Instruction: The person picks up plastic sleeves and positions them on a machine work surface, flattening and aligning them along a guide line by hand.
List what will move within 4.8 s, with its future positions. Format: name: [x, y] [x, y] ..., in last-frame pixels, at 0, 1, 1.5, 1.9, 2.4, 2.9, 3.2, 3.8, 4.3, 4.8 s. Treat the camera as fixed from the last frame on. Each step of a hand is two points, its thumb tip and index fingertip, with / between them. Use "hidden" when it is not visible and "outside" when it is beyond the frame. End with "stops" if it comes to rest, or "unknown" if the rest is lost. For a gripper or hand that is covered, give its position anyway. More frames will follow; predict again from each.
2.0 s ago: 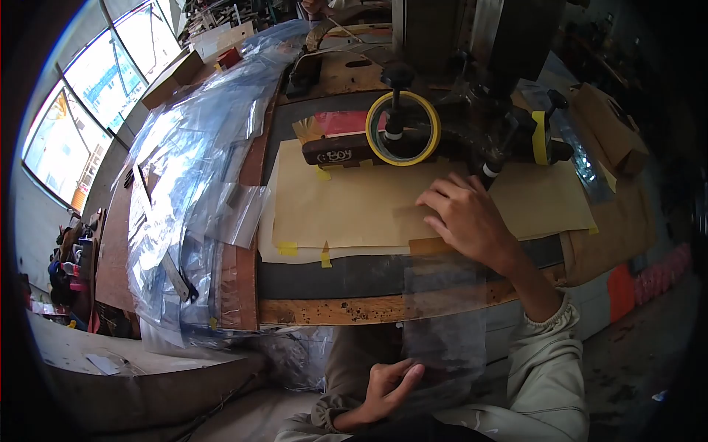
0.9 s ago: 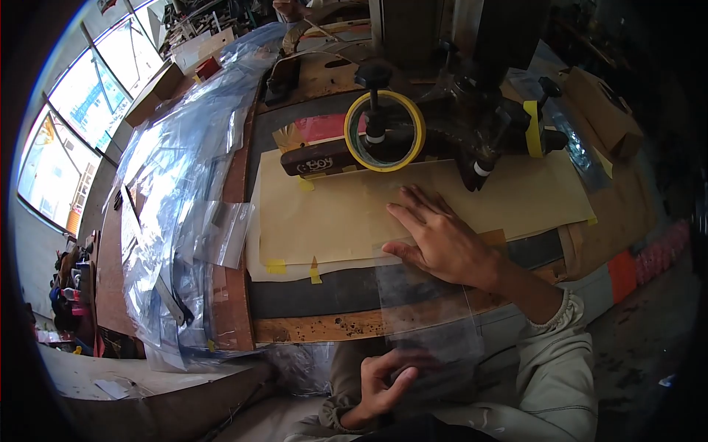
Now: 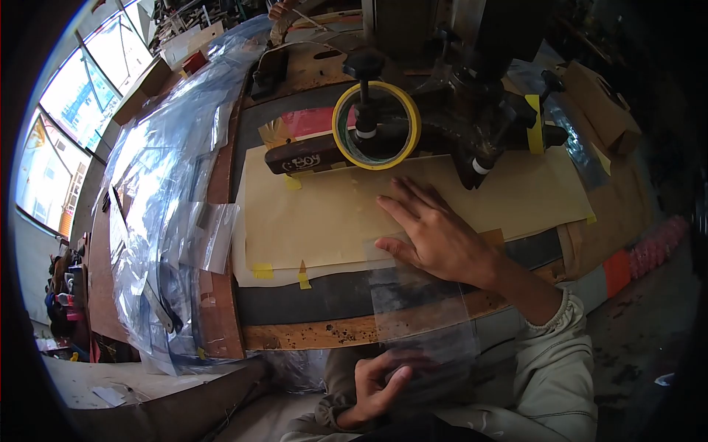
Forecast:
clear plastic sleeve: [418, 292] [418, 288] [416, 285] [415, 282] [413, 280] [412, 279] [413, 277] [414, 275] [413, 273] [413, 281]
left hand: [408, 370]/[421, 353] [409, 366]/[424, 350] [406, 361]/[421, 346] [403, 359]/[417, 345] [399, 359]/[411, 341] [398, 357]/[410, 341] [397, 356]/[411, 342] [397, 351]/[410, 339] [395, 352]/[407, 339] [395, 334]/[365, 322]
right hand: [379, 245]/[387, 197] [379, 242]/[386, 194] [379, 235]/[385, 190] [376, 229]/[384, 186] [374, 224]/[382, 182] [373, 226]/[391, 181] [373, 226]/[394, 181] [374, 222]/[393, 176] [375, 220]/[391, 173] [373, 221]/[390, 179]

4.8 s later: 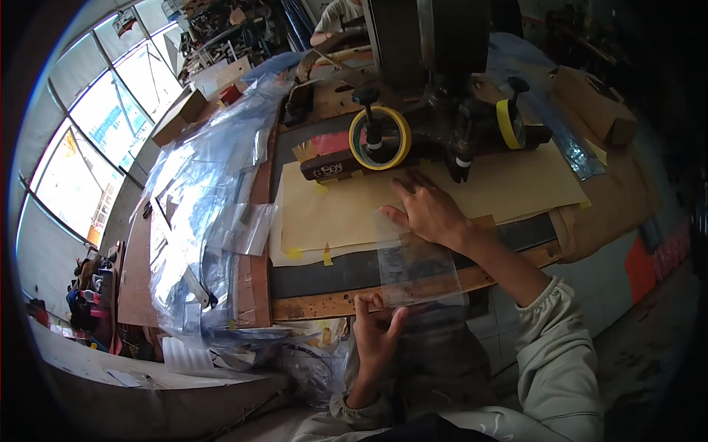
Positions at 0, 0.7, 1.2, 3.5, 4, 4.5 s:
clear plastic sleeve: [417, 260] [419, 271] [420, 269] [413, 268] [412, 268] [411, 275]
left hand: [403, 307]/[377, 296] [405, 299]/[395, 294] [404, 300]/[393, 296] [406, 304]/[397, 274] [406, 304]/[395, 274] [398, 309]/[406, 289]

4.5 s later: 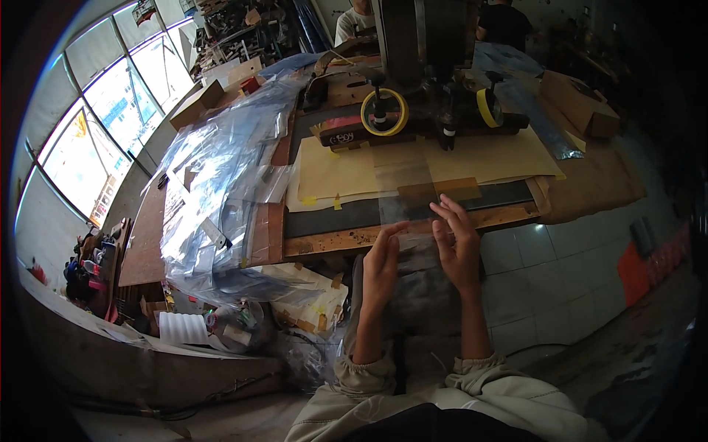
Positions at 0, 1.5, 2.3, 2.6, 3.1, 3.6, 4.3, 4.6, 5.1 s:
clear plastic sleeve: [407, 208] [423, 286] [428, 293] [433, 303] [437, 293] [432, 286] [425, 290] stops
left hand: [396, 238]/[403, 222] [400, 336]/[380, 283] [412, 323]/[419, 304] [414, 335]/[429, 318] [419, 336]/[425, 323] [417, 318]/[423, 302] [410, 325]/[406, 276] [409, 326]/[407, 276] [410, 329]/[411, 281]
right hand: [433, 222]/[433, 206] [441, 234]/[448, 211] [441, 258]/[455, 223] [441, 269]/[434, 238] [444, 264]/[442, 239] [445, 252]/[447, 229] [421, 264]/[420, 246] [420, 263]/[418, 240] [428, 258]/[430, 252]

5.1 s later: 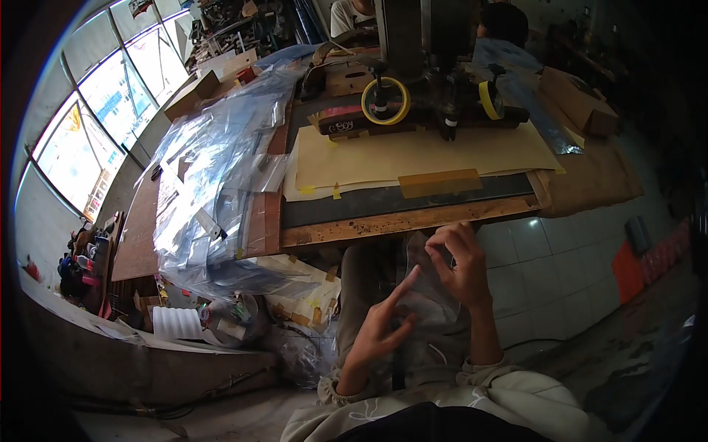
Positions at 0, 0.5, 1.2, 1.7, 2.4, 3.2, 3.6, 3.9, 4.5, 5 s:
clear plastic sleeve: [429, 282] [413, 285] [428, 290] [434, 306] [427, 244] [423, 209] stops
left hand: [412, 322]/[414, 272] [401, 299]/[381, 253] [415, 306]/[385, 261] [423, 325]/[421, 290] [418, 247]/[419, 237] [407, 210]/[407, 199] [407, 202]/[406, 194] [408, 201]/[408, 193] [409, 202]/[407, 194] [411, 206]/[383, 184]
right hand: [431, 248]/[433, 243] [430, 272]/[426, 262] [449, 295]/[441, 285] [442, 174]/[436, 172] [393, 204]/[405, 176] [383, 173]/[392, 151] [383, 171]/[391, 146] [383, 170]/[390, 146] [386, 171]/[393, 147] [391, 167]/[398, 142]

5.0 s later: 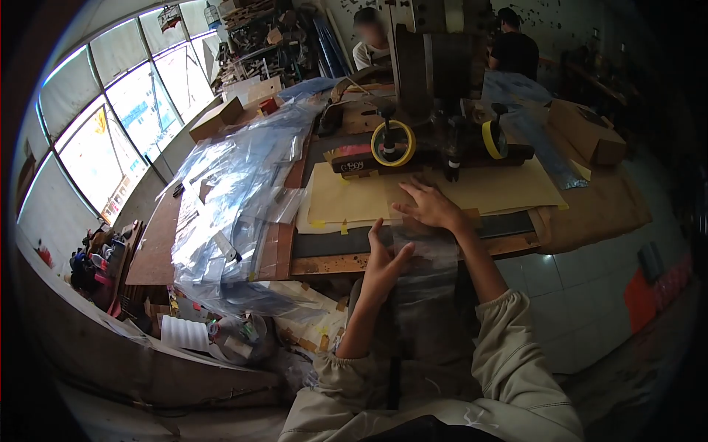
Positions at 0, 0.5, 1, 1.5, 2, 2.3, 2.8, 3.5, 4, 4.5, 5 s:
clear plastic sleeve: [424, 243] [419, 232] [417, 231] [414, 231] [414, 232] [415, 233] [414, 231] [416, 236] [411, 264] [428, 272] [428, 279]
left hand: [410, 244]/[387, 222] [411, 248]/[407, 232] [403, 250]/[405, 236] [402, 250]/[405, 237] [402, 250]/[405, 238] [402, 251]/[405, 237] [402, 251]/[403, 236] [410, 258]/[408, 240] [393, 269]/[399, 251] [417, 327]/[426, 312] [419, 330]/[431, 314]
right hand: [395, 206]/[404, 182] [420, 262]/[430, 236] [418, 265]/[427, 238] stops

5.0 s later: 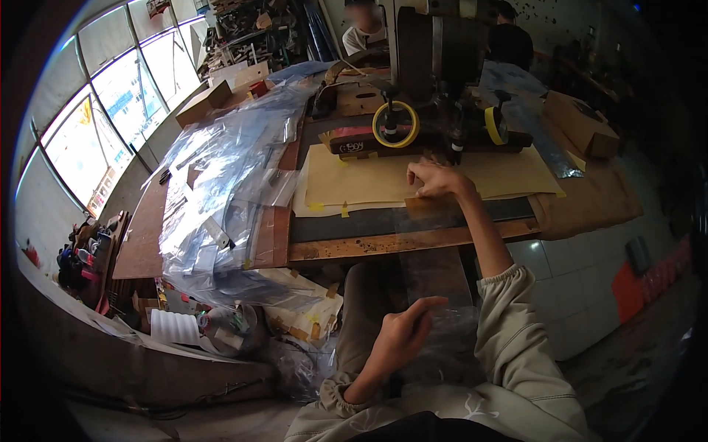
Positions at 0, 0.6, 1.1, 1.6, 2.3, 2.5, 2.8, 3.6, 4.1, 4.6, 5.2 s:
clear plastic sleeve: [434, 263] [433, 270] [429, 272] [426, 273] [424, 273] [424, 273] [425, 272] [425, 228] [423, 209] [420, 205] [419, 203]
left hand: [430, 315]/[441, 298] [429, 316]/[443, 301] [429, 316]/[442, 300] [426, 316]/[439, 299] [425, 313]/[438, 299] [423, 314]/[437, 299] [421, 313]/[436, 298] [425, 260]/[438, 245] [414, 233]/[424, 220] [416, 250]/[426, 236] [415, 246]/[427, 231]
right hand: [419, 194]/[414, 178] [402, 248]/[419, 215] [396, 250]/[417, 213] [393, 248]/[419, 212] [393, 247]/[420, 213] [393, 246]/[420, 213] [393, 245]/[421, 212] [390, 216]/[408, 186] [402, 198]/[409, 172] [406, 197]/[416, 176] [407, 196]/[415, 174]

